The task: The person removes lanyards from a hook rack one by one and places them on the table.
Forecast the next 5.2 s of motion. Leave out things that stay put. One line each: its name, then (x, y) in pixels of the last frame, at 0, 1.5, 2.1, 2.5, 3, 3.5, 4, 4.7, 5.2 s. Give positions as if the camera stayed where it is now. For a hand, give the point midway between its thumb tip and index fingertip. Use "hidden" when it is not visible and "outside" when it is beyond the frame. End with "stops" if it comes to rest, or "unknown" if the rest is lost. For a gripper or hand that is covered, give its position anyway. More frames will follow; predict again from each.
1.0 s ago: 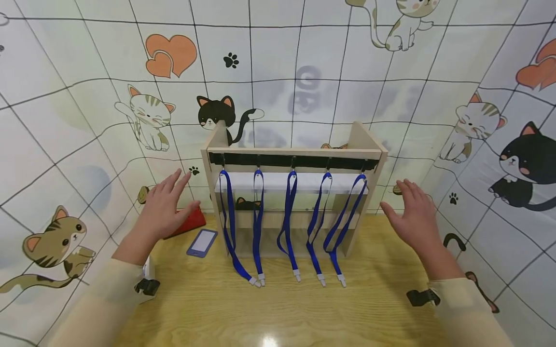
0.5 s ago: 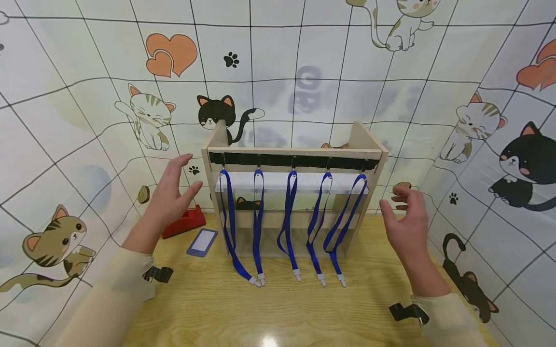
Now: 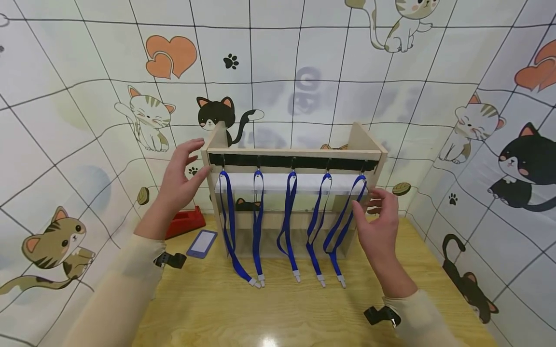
blue lanyard: (342, 229) (341, 228) (353, 227) (372, 221) (401, 202) (398, 176) (401, 179) (393, 208) (381, 214)
right hand: (367, 197) (358, 192) (377, 185) (399, 177) (423, 161) (416, 145) (415, 151) (399, 176) (386, 188)

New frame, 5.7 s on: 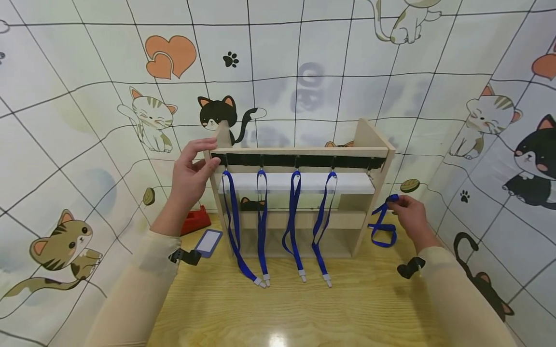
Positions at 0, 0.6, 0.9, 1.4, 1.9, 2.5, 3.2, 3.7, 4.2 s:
blue lanyard: (382, 222) (382, 230) (382, 236) stops
right hand: (393, 203) (396, 218) (397, 221) (400, 210) (385, 203) (336, 190) (329, 191) (333, 192) (339, 188)

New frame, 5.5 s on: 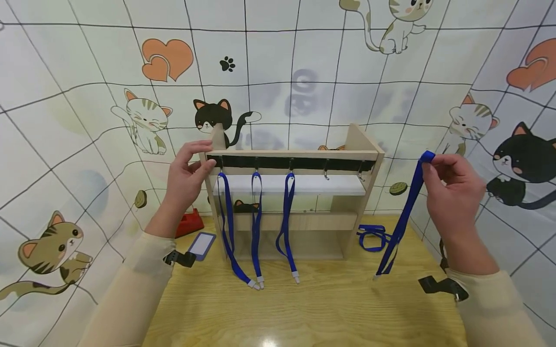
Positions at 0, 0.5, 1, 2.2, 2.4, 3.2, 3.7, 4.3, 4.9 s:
blue lanyard: (405, 214) (432, 204) (430, 205) (410, 239) (409, 244) (402, 262) (394, 267) (388, 265) (389, 263)
right hand: (432, 161) (460, 152) (449, 162) (423, 203) (419, 210) (403, 236) (390, 248) (379, 258) (377, 252)

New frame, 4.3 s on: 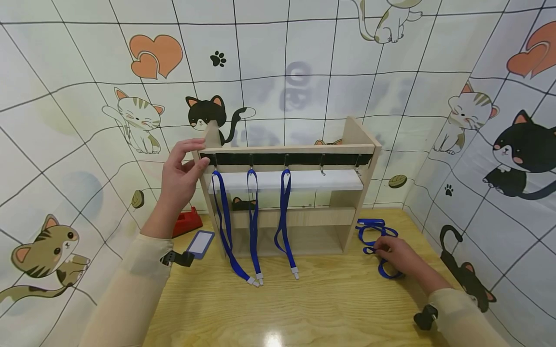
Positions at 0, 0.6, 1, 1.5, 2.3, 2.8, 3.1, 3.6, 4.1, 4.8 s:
blue lanyard: (282, 223) (282, 223) (282, 223) (282, 223) (282, 223) (279, 223) (278, 223) (280, 224) (287, 223) (340, 219)
right hand: (378, 253) (376, 247) (373, 228) (340, 214) (289, 193) (284, 196) (282, 199) (285, 201) (292, 190) (343, 183)

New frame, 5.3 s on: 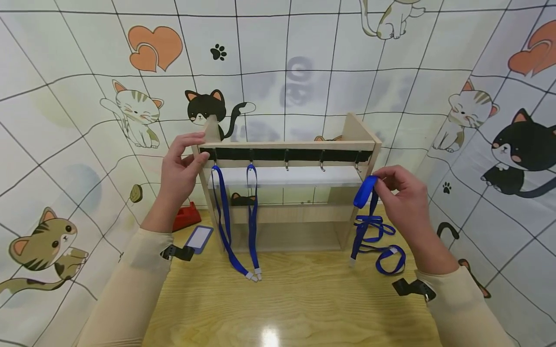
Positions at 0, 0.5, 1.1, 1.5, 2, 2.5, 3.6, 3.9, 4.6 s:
blue lanyard: (364, 212) (367, 212) (355, 234) (358, 248) (357, 258) (352, 263) (348, 272) (350, 264) (350, 264)
right hand: (377, 177) (370, 183) (364, 201) (367, 212) (360, 223) (351, 239) (344, 259) (336, 254) (277, 206)

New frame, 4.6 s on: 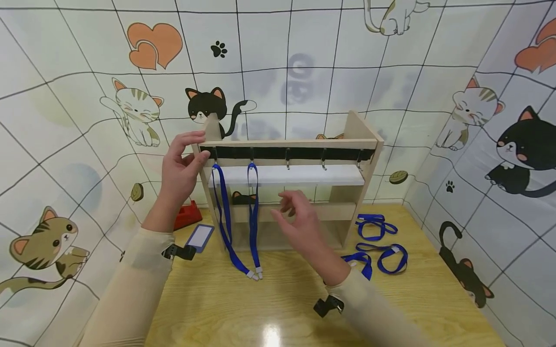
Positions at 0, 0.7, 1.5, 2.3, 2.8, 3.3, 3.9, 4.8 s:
blue lanyard: (254, 221) (250, 222) (250, 221) (271, 215) (310, 207) (306, 218) (301, 246) (295, 275)
right hand: (278, 205) (250, 188) (250, 190) (279, 180) (318, 173) (315, 185) (309, 218) (307, 255)

